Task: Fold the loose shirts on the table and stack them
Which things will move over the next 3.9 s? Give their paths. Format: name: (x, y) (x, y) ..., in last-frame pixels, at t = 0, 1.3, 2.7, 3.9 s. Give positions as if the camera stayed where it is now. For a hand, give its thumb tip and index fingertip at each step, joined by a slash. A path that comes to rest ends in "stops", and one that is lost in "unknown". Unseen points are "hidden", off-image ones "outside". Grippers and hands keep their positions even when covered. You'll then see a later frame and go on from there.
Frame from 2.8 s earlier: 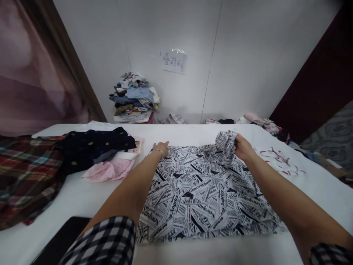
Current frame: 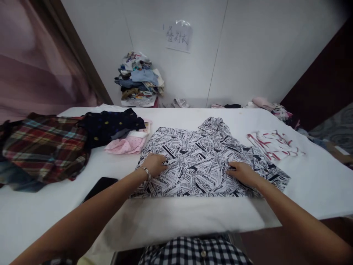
black and white newspaper-print shirt: (199, 163) (194, 159) (192, 158) (192, 157)
left hand: (167, 167)/(164, 166) (165, 150)/(162, 150) (167, 176)/(168, 176) (166, 180)/(167, 177)
right hand: (227, 171)/(229, 171) (227, 153)/(230, 155) (258, 174)/(253, 168) (255, 172)/(251, 163)

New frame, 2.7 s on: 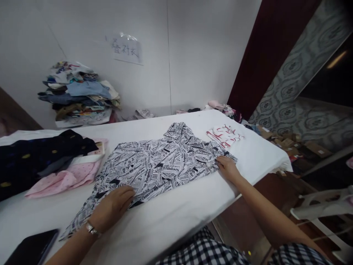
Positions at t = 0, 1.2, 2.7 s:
left hand: (133, 197)/(136, 197) (133, 201)/(134, 199) (133, 192)/(131, 178)
right hand: (218, 163)/(214, 160) (214, 163)/(210, 156) (180, 124)/(177, 126)

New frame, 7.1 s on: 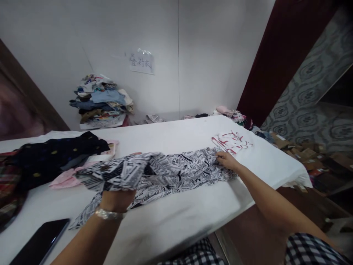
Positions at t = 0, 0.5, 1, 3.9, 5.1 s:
black and white newspaper-print shirt: (160, 175) (167, 176) (175, 176) (196, 169) (168, 178)
left hand: (144, 176)/(146, 165) (114, 170)/(112, 168) (118, 183)/(113, 184) (161, 160)/(155, 156) (112, 189)/(108, 182)
right hand: (217, 159)/(212, 158) (210, 149)/(211, 153) (208, 149)/(211, 151) (181, 159)/(179, 157) (143, 196)/(145, 176)

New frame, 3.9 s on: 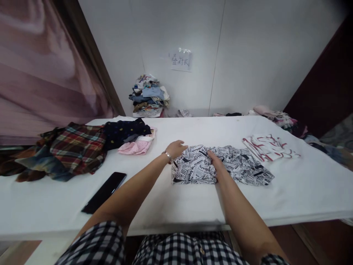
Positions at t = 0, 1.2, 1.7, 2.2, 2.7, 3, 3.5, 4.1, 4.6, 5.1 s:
black and white newspaper-print shirt: (221, 164) (193, 165) (204, 164) (202, 163) (199, 166) (200, 165) (203, 166) (200, 145) (194, 172) (194, 174)
left hand: (189, 148)/(185, 144) (151, 162)/(149, 156) (205, 146)/(197, 136) (182, 151)/(178, 148) (181, 156)/(175, 149) (182, 151)/(176, 145) (204, 150)/(199, 146) (196, 125)/(196, 130) unknown
right hand: (207, 152)/(205, 149) (173, 172)/(176, 157) (212, 154)/(201, 150) (203, 161)/(202, 152) unknown

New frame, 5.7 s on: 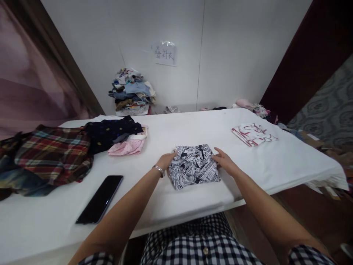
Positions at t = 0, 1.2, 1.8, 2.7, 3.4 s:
black and white newspaper-print shirt: (193, 166) (193, 166) (195, 164) (191, 162) (198, 158)
left hand: (178, 151)/(178, 158) (174, 149)/(176, 155) (179, 156)/(176, 153) (189, 189)/(191, 172) (194, 172)/(196, 171)
right hand: (210, 155)/(212, 147) (210, 155)/(213, 146) (208, 156)/(210, 146) (200, 179)/(197, 165) (208, 174)/(199, 176)

